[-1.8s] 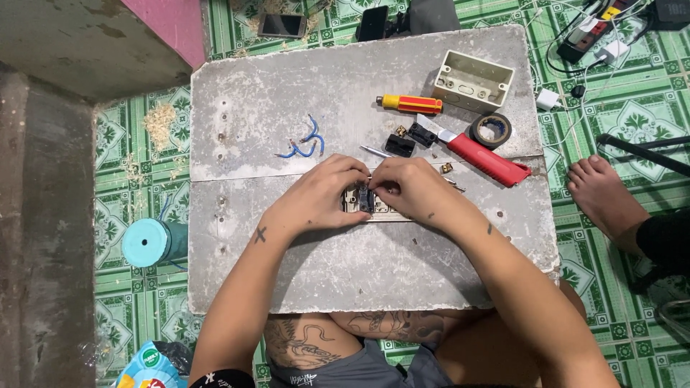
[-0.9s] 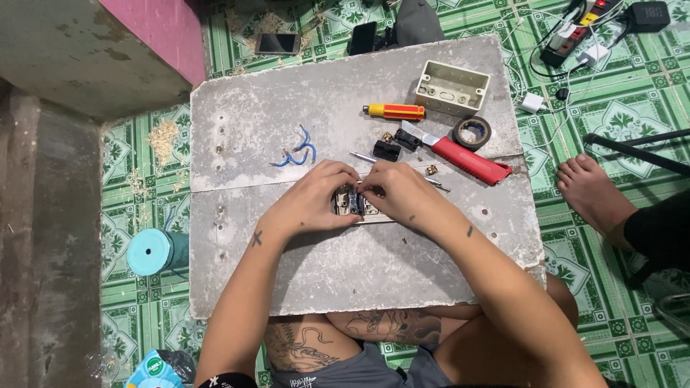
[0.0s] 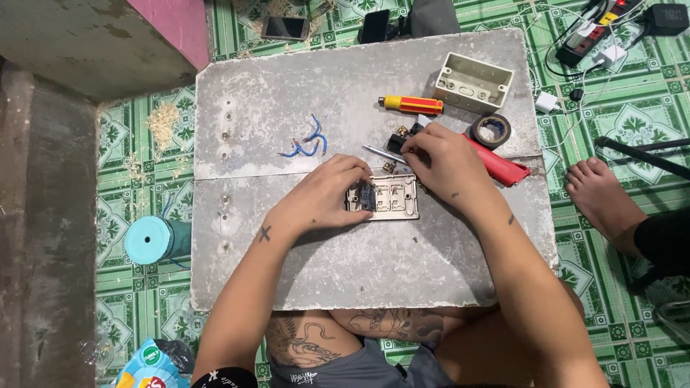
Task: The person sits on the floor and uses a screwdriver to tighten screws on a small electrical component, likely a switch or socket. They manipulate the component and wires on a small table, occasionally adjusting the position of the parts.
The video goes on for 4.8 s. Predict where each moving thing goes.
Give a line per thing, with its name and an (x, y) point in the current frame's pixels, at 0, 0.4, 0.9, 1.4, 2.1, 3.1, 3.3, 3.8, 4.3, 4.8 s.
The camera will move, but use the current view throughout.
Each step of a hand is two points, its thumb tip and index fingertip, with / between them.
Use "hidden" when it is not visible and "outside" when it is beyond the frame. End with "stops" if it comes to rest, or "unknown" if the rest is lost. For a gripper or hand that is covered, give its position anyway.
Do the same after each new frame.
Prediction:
metal screwdriver shaft: (403, 162) (407, 162) (408, 156) (402, 137) (411, 134) (395, 149) (395, 149) (398, 146) (408, 143) (417, 140)
left hand: (367, 217)/(366, 187) (367, 217)/(366, 187) (368, 217)/(367, 184) (369, 216)/(365, 185) (369, 215)/(368, 184) (368, 217)/(366, 185) (368, 217)/(366, 184) (370, 216)/(367, 183) (380, 211)/(377, 178) (377, 190)/(374, 184)
right hand: (409, 158)/(406, 151) (411, 166)/(410, 162) (411, 164)/(415, 155) (404, 143)/(400, 120) (399, 148)/(404, 128) (380, 160)/(386, 147) (379, 161)/(385, 148) (381, 158)/(387, 143) (391, 152)/(400, 137) (395, 149)/(410, 132)

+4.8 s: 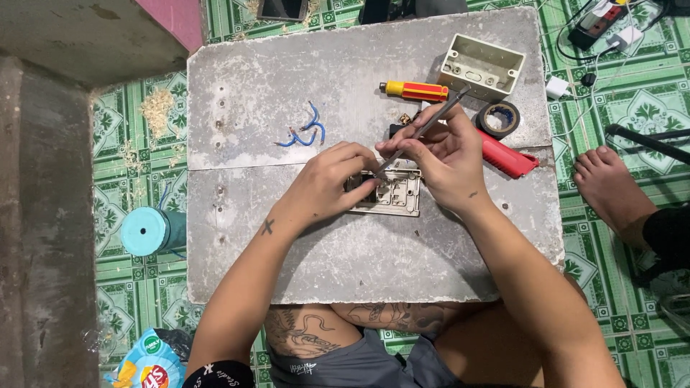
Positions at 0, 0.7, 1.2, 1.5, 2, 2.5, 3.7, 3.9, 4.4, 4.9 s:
metal screwdriver shaft: (420, 130) (414, 136) (409, 140) (412, 140) (413, 143) (411, 146) (391, 157) stops
left hand: (377, 183)/(375, 176) (375, 182)/(372, 177) (375, 182)/(371, 179) (378, 181)/(374, 177) (378, 180)/(376, 176) (380, 180)/(377, 177) (367, 209)/(368, 176) stops
right hand: (397, 140)/(413, 122) (392, 147)/(406, 129) (391, 151)/(403, 135) (391, 152)/(406, 133) (389, 154)/(407, 139) (386, 156)/(401, 145) (372, 166)/(377, 156) stops

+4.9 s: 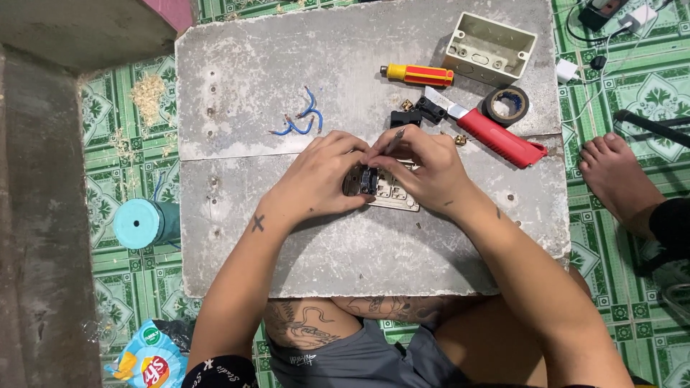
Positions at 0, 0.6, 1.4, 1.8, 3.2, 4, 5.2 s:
metal screwdriver shaft: (388, 148) (390, 142) (390, 138) (394, 133) (392, 139) (392, 141) (394, 145)
right hand: (370, 159)/(374, 148) (370, 154)/(376, 144) (368, 149)/(374, 138) (368, 148)/(380, 121) (380, 148)/(383, 146) (379, 148)/(374, 146) (389, 147)/(374, 151)

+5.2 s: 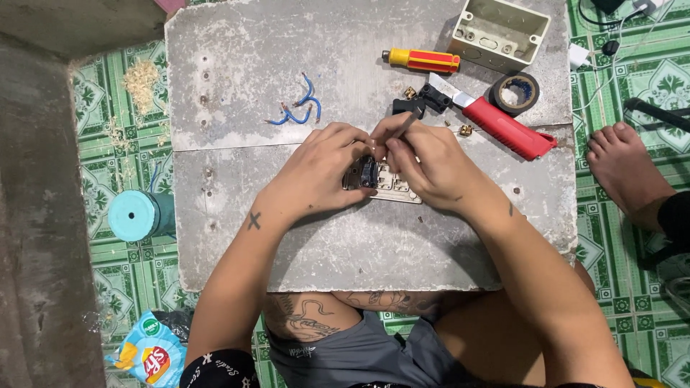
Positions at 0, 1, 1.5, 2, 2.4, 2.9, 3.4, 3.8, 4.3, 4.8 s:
metal screwdriver shaft: (397, 135) (393, 133) (385, 141) (398, 132) (391, 134) (391, 141) (395, 144) (389, 143) (387, 151) (394, 143)
right hand: (391, 137)/(375, 141) (370, 148)/(382, 139) (375, 147)/(381, 151) (374, 143)/(382, 137) (377, 146)/(383, 145) (381, 145)/(370, 141) (369, 150)/(385, 146) (377, 150)/(371, 144) (373, 155)/(368, 145) (370, 154)/(382, 145)

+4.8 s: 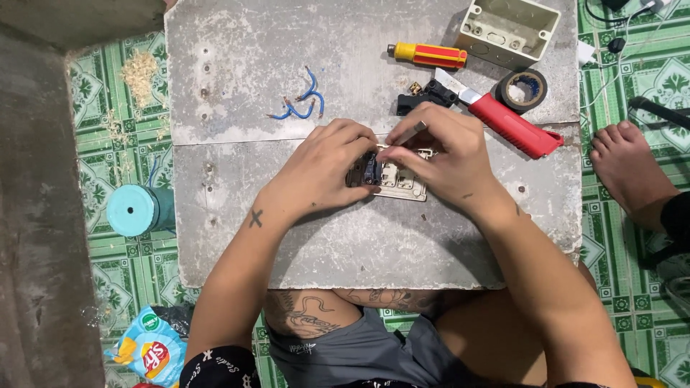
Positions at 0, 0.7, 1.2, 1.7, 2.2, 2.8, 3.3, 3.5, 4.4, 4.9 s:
metal screwdriver shaft: (401, 139) (407, 134) (403, 138) (402, 139) (397, 149) (395, 145) (392, 154) (396, 139) (381, 152) (388, 151)
right hand: (377, 150)/(388, 141) (382, 144)/(393, 136) (380, 145)/(390, 141) (378, 147)/(380, 135) (378, 152)/(389, 148) (373, 150)/(372, 144) (371, 158)/(382, 154) (375, 151)/(376, 143) (375, 153)/(367, 152) (372, 157)/(367, 143)

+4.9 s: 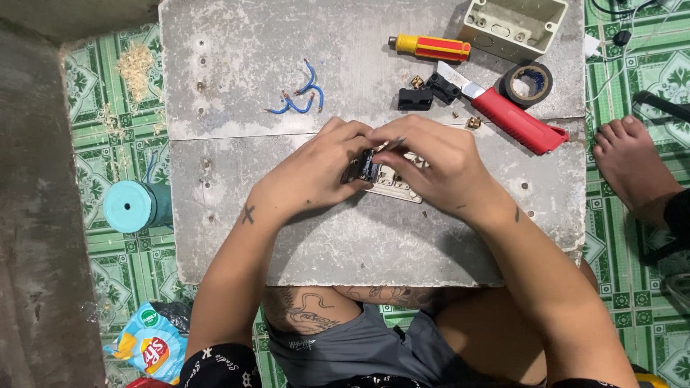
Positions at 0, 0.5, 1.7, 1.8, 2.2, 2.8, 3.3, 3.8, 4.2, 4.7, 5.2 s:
right hand: (372, 153)/(367, 139) (376, 147)/(387, 142) (375, 152)/(388, 149) (375, 152)/(386, 145) (373, 156)/(371, 155) (377, 159)/(370, 157) (372, 153)/(377, 148) (376, 159)/(382, 159) (370, 158)/(362, 156) (371, 155)/(374, 151) (377, 155)/(377, 154)

